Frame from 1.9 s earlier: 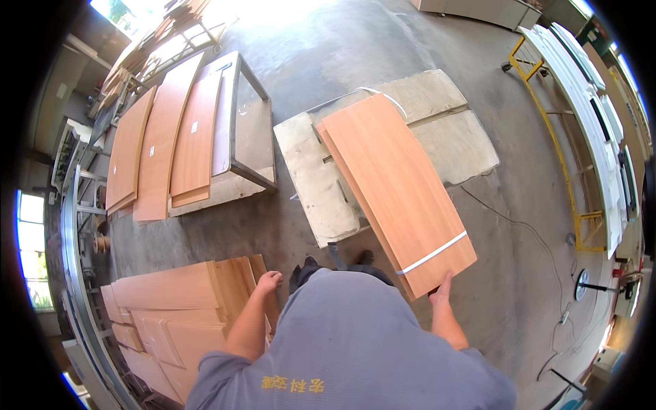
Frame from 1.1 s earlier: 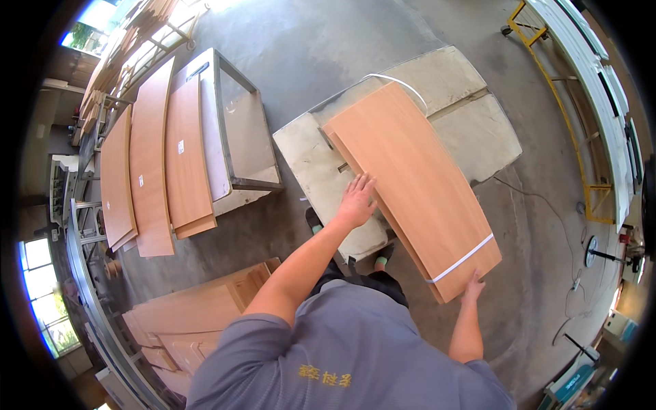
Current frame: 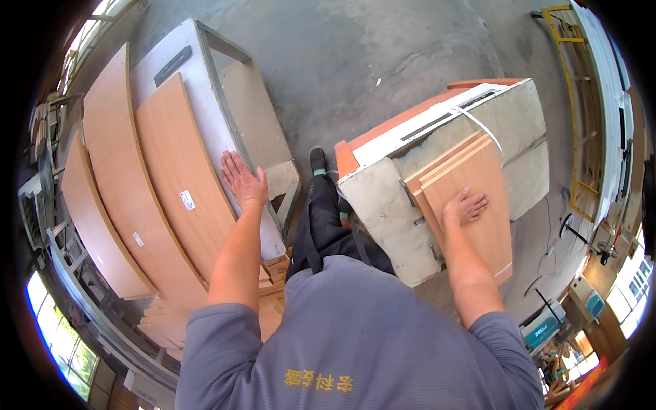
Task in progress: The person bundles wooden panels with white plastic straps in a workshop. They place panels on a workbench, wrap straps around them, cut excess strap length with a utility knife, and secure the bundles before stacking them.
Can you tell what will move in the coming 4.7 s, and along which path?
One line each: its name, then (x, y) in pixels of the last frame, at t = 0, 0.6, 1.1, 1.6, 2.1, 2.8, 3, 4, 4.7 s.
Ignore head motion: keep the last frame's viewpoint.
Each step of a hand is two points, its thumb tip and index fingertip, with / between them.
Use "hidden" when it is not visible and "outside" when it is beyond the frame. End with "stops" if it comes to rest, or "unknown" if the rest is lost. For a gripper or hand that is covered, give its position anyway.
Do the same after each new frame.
bundle of wooden panels: (474, 205) (483, 214) (491, 218) (490, 230) (480, 225) (483, 218) (484, 220) (489, 215) (498, 214)
long white plastic strap: (478, 123) (478, 123) (491, 154) (510, 127) (531, 144) stops
left hand: (258, 168)/(232, 152) (238, 142)/(236, 139) (494, 145)/(497, 136) (495, 164)/(494, 157) (532, 118)/(538, 130) (452, 97)/(445, 107) (458, 108)/(453, 111) (469, 135)/(459, 112) (460, 122)/(450, 116)
right hand: (465, 187)/(485, 194) (468, 187)/(475, 209) (460, 173)/(474, 196) (451, 169)/(467, 196) (447, 167)/(464, 194) (477, 195)/(473, 219) (481, 197)/(475, 223) (482, 193)/(477, 219) (487, 190)/(490, 209)

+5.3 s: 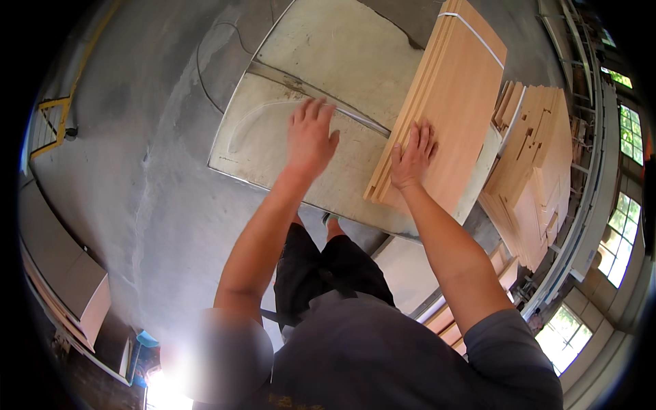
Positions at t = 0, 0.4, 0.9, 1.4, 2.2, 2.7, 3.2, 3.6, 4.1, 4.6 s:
bundle of wooden panels: (449, 108) (450, 109) (455, 109) (446, 127) (446, 127) (446, 127) (446, 127) (443, 128) (441, 134) (443, 128)
long white plastic strap: (348, 113) (336, 109) (377, 163) (423, 124) (471, 109) (431, 78) hidden hidden hidden hidden
left hand: (335, 127)/(334, 107) (320, 103)/(312, 102) (442, 179)/(431, 176) (318, 214)/(311, 212) (346, 181)/(319, 170) (345, 178)/(321, 166) (345, 180)/(313, 173) (345, 181)/(310, 181) (344, 180)/(311, 176) (342, 182)/(311, 175)
right hand: (397, 144)/(415, 124) (395, 148)/(412, 126) (398, 147)/(407, 135) (421, 110)/(423, 104) (431, 110)/(431, 96) (454, 98)/(443, 102) (439, 125)/(435, 113) (421, 143)/(430, 122) stops

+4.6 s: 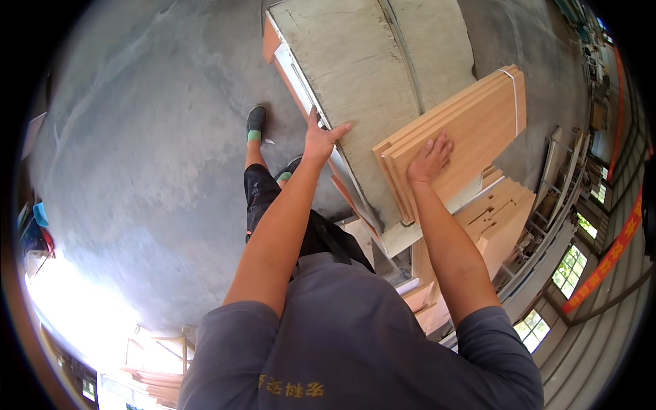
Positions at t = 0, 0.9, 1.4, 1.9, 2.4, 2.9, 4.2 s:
bundle of wooden panels: (459, 138) (467, 131) (455, 124) (472, 113) (464, 72) (463, 72) (450, 52)
left hand: (350, 126)/(316, 108) (396, 156)/(380, 134) (381, 124)/(355, 113) (429, 24)/(404, 17) (419, 38)/(438, 22) outside (362, 24)/outside
right hand: (430, 141)/(446, 133) (407, 195)/(431, 200) (384, 193)/(386, 200) (381, 103)/(386, 104) (364, 81)/(354, 85) (395, 61)/(374, 80) (405, 235)/(404, 245)

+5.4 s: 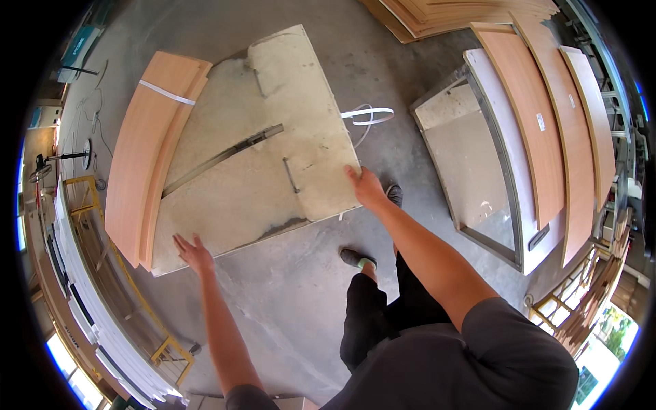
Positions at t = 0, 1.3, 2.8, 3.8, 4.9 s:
long white plastic strap: (369, 114) (346, 124) (352, 99) (359, 142) (360, 151)
short white strap offcut: hidden hidden (395, 139) (384, 167) (371, 176)
left hand: (199, 235)/(180, 235) (268, 219)/(247, 211) (265, 221)/(254, 211) (354, 140)/(350, 140) (350, 137)/(351, 135)
right hand: (346, 167)/(352, 171) (355, 131)/(354, 121) (369, 99)/(369, 106) (368, 142)/(364, 142) (365, 136)/(370, 140)

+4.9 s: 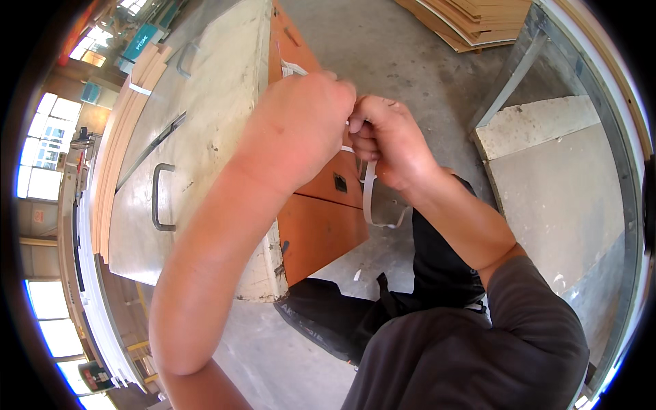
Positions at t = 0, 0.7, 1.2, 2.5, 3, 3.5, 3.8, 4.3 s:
long white plastic strap: (351, 149) (354, 148) (372, 172) (266, 48) (348, 3) (422, 67) (400, 138) (340, 46)
short white strap offcut: (371, 205) (410, 170) (400, 196) (399, 187) (391, 254) stops
left hand: (326, 114)/(326, 109) (331, 109)/(327, 110) (366, 131)/(337, 140) (180, 30)/outside (179, 1)/outside (306, 78)/(310, 46) (311, 91)/(316, 60) (311, 95)/(320, 74)
right hand: (357, 112)/(367, 121) (356, 110)/(371, 110) (358, 139)/(367, 152) (327, 83)/(300, 95) (363, 6)/(330, 21) (556, 30)/(532, 23) (514, 144)/(507, 154) unknown

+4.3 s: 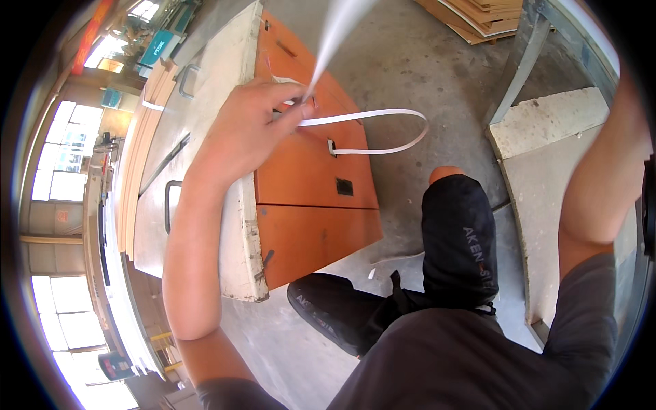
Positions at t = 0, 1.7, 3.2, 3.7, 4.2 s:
long white plastic strap: (326, 56) (290, 56) (357, 88) (384, 40) (209, 67)
left hand: (300, 108)/(309, 85) (64, 175)/(65, 151) (85, 136)/(95, 114) (102, 111)/(118, 101) (255, 61)/(280, 84)

